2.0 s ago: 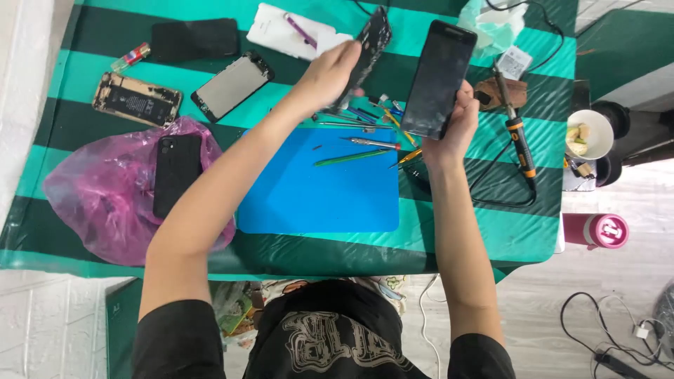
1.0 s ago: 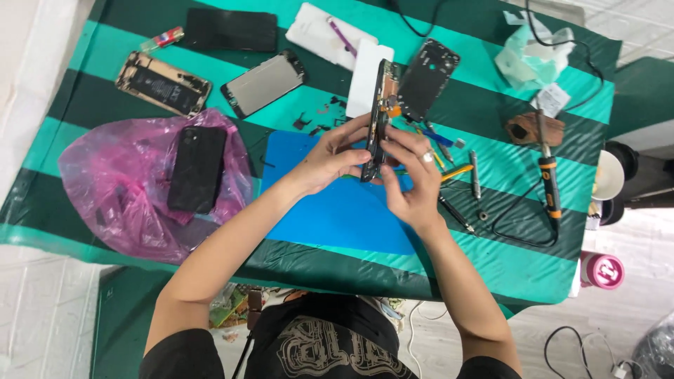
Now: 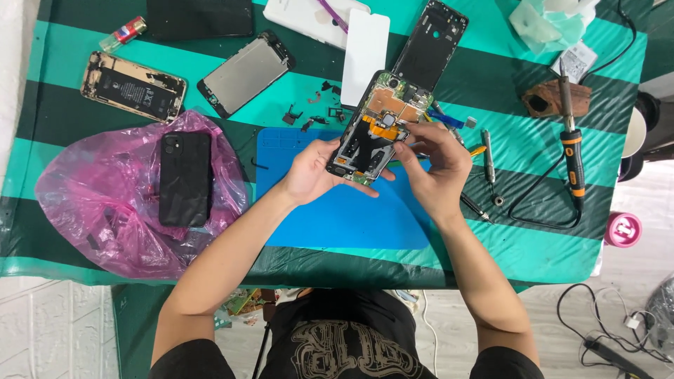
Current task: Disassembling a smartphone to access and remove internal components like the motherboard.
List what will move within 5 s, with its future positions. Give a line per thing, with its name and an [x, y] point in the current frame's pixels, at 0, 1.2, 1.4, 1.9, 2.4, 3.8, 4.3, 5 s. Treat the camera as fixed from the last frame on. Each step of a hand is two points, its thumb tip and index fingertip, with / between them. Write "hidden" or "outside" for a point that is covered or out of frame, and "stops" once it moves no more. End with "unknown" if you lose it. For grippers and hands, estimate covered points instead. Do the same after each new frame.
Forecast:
opened smartphone with exposed motherboard: [379, 128] [365, 122] [348, 125] [326, 128] [365, 212] [360, 178] stops
green tweezers: [387, 167] [387, 167] [387, 167] [387, 167] [378, 167] [387, 137] stops
left hand: [340, 141]/[382, 136] [350, 152]/[354, 114] [340, 145]/[352, 111] [319, 140]/[318, 93] [352, 240]/[388, 180] [376, 167]/[379, 173] [369, 171]/[375, 179] [367, 171]/[372, 180]
right hand: [394, 144]/[408, 128] [417, 131]/[413, 143] [451, 117]/[449, 139] [411, 156]/[420, 145] [416, 161]/[411, 154] [384, 189]/[407, 183] [382, 190]/[404, 188] [382, 190]/[404, 190]

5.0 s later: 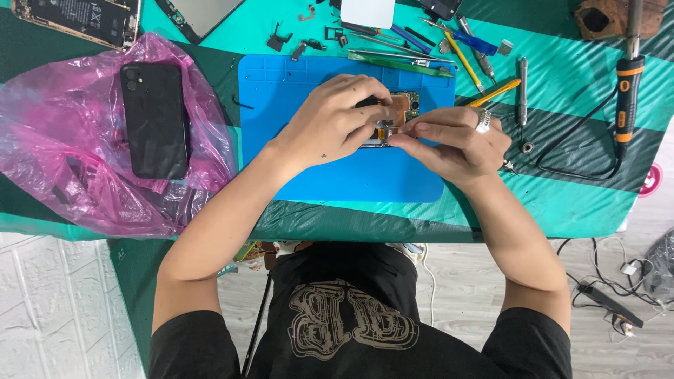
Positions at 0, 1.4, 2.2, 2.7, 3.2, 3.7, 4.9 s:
silver precision screwdriver: hidden hidden [458, 83] [469, 22] [520, 35] stops
black precision screwdriver: [507, 164] [507, 164] [507, 164] [507, 164] [502, 179] [434, 182] hidden
left hand: [375, 110]/[380, 122] [380, 117]/[387, 113] [378, 114]/[396, 115] [381, 116]/[397, 119] [376, 115]/[394, 118] [384, 147]/[391, 114] [384, 140]/[386, 118]
right hand: [393, 135]/[420, 133] [400, 145]/[404, 142] [481, 61]/[493, 45] [478, 42]/[479, 41] [467, 140]/[471, 136] [394, 135]/[415, 123] [388, 136]/[386, 119]

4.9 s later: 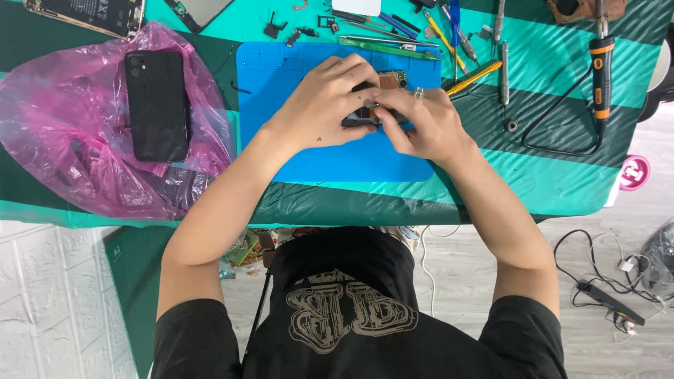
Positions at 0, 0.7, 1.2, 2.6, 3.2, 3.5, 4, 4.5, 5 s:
left hand: [377, 119]/[378, 97] [378, 122]/[373, 100] [384, 123]/[380, 97] [377, 120]/[379, 98] [378, 124]/[379, 98] [377, 125]/[373, 100] [378, 122]/[373, 103] [377, 125]/[375, 102] [380, 129]/[383, 111]
right hand: [380, 112]/[378, 95] [385, 111]/[373, 84] [360, 130]/[368, 91] [370, 121]/[369, 95] [382, 111]/[375, 84] [385, 109]/[381, 99] [366, 134]/[364, 95] [389, 111]/[372, 95] [400, 125]/[371, 112]

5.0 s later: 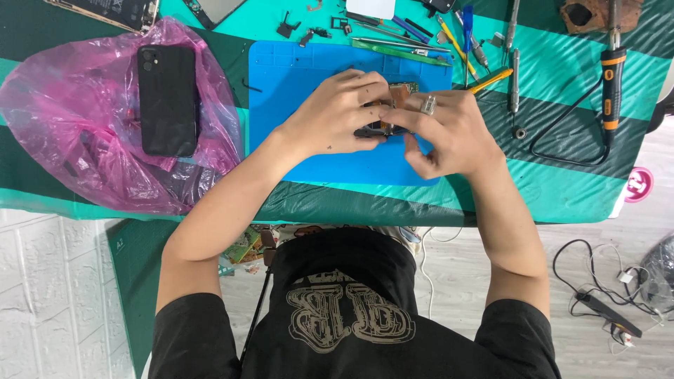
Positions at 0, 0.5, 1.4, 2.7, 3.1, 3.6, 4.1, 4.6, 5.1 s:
black precision screwdriver: hidden hidden [487, 97] [466, 95] [455, 103] [417, 107] [418, 106] [411, 107] [403, 109]
left hand: [389, 131]/[392, 114] [389, 143]/[380, 125] [388, 104]/[384, 101] [305, 49]/[319, 56] [330, 70]/[347, 67] [380, 113]/[382, 111] [378, 115]/[381, 112] [391, 127]/[389, 107] [381, 145]/[396, 105]
right hand: [410, 128]/[382, 114] [394, 124]/[381, 111] [504, 77]/[520, 72] [460, 82]/[473, 70] [446, 88]/[449, 80] [396, 104]/[401, 92] [397, 102]/[404, 90] [388, 116]/[391, 106] [401, 114]/[395, 71]

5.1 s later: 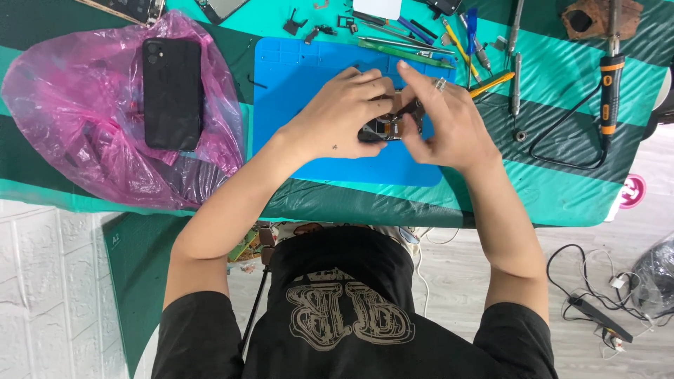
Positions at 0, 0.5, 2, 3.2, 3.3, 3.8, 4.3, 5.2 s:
black precision screwdriver: [409, 107] [413, 109] [409, 110] [436, 98] [443, 95] [463, 92] [472, 86] [431, 91]
left hand: [385, 143]/[401, 104] [384, 139]/[407, 101] [390, 103]/[403, 117] [379, 119]/[397, 109] [388, 125]/[400, 113] [405, 119]/[404, 114] [341, 50]/[340, 42] [392, 132]/[379, 122]
right hand: [406, 113]/[402, 69] [401, 97]/[396, 72] [403, 110]/[396, 77] [416, 90]/[423, 62] [419, 89]/[431, 62] [461, 80]/[487, 52] [468, 71]/[491, 47] [415, 82]/[425, 63]

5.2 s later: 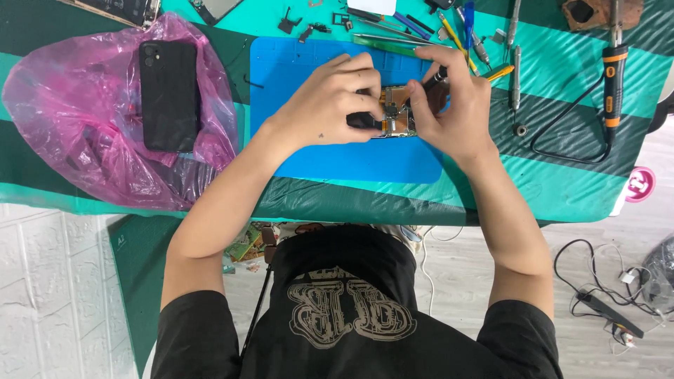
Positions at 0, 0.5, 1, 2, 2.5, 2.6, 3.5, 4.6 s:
black precision screwdriver: [427, 86] [431, 80] [429, 76] [431, 76] [445, 69] [451, 67] [466, 64] [453, 71]
left hand: [388, 129]/[375, 120] [395, 125]/[376, 117] [394, 119]/[380, 119] [381, 101]/[370, 116] [386, 110]/[383, 109] [386, 123]/[377, 125] [332, 40]/[320, 44] [374, 136]/[371, 117]
right hand: [410, 78]/[419, 58] [413, 71]/[422, 52] [412, 67]/[421, 51] [414, 69]/[422, 55] [433, 56]/[440, 44] [441, 49]/[449, 35] [455, 46]/[465, 30] [436, 58]/[446, 36]

